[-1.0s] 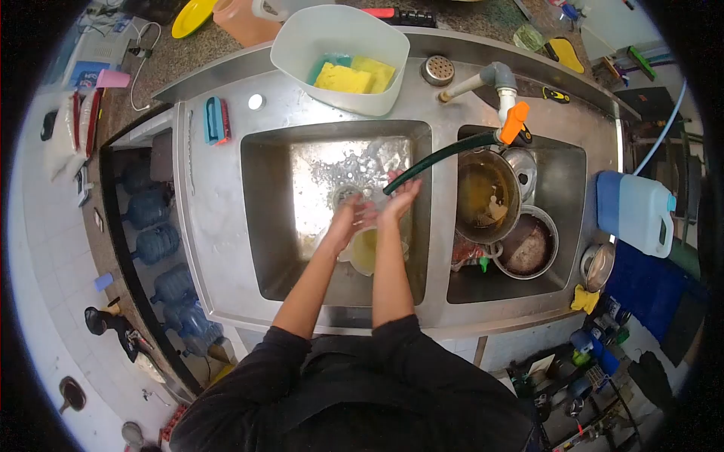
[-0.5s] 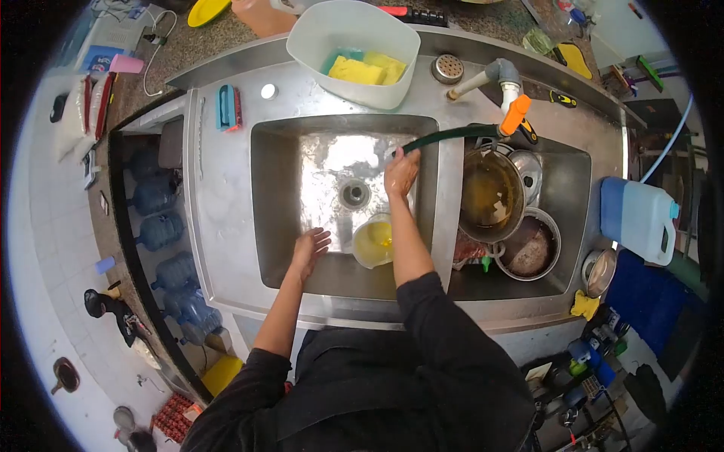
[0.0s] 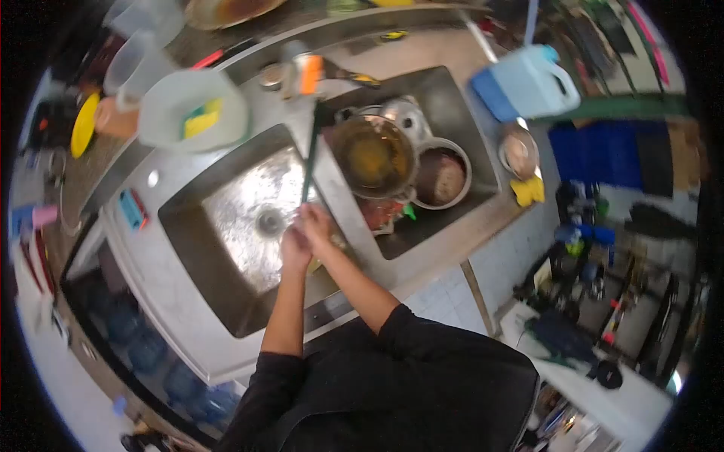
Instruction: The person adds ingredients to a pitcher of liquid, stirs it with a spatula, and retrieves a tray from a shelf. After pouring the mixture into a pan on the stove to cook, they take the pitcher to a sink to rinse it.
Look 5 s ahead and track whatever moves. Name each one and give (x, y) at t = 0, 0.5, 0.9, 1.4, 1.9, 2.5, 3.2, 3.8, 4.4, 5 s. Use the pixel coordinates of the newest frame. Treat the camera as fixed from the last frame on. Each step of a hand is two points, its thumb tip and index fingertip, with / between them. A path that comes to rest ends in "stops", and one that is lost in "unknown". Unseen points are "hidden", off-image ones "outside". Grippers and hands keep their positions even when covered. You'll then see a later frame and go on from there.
orange tap handle: (311, 75) (309, 57) (306, 63) (301, 72) (301, 72) hidden hidden hidden hidden hidden
left hand: (294, 224)/(304, 218) (239, 257)/(248, 252) (237, 291)/(244, 283) (188, 335)/(209, 332) (295, 362)/(299, 348) (385, 380)/(382, 368) (432, 391)/(430, 387) (461, 397)/(463, 394) (511, 397)/(509, 396) (538, 394)/(538, 393)
right hand: (302, 205)/(299, 209) (309, 99)/(308, 72) (309, 92)/(305, 74) (283, 161)/(286, 152) (345, 382)/(342, 366) (350, 426)/(347, 427) (395, 429)/(391, 426) (462, 424)/(460, 423) (494, 413)/(490, 412) (496, 421)/(495, 421)

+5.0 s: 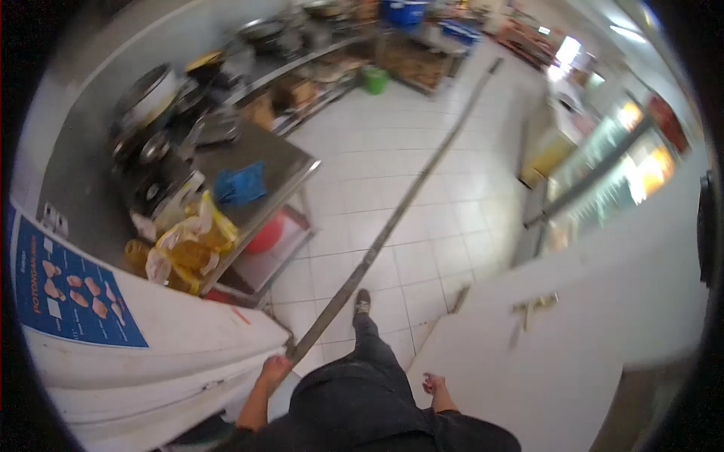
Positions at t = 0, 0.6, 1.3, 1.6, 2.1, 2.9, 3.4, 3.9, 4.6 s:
tan frying pan with egg mixture: (206, 62) (206, 62) (206, 62) (206, 62) (206, 62) (203, 58) (203, 53) (202, 51) (204, 45)
left hand: (289, 364)/(287, 368) (320, 264)/(311, 268) (300, 102)/(298, 105) (283, 80)/(281, 85) (243, 76)/(244, 81) (231, 61)/(234, 66) (224, 57)/(228, 57) (224, 58)/(229, 59) (236, 24)/(237, 27)
right hand: (424, 375)/(423, 378) (410, 180)/(407, 185) (384, 136)/(385, 140) (311, 86)/(313, 85) (217, 49)/(218, 48) (215, 29)/(216, 30) (224, 37)/(225, 38) (214, 43)/(214, 44) (215, 39)/(216, 40)

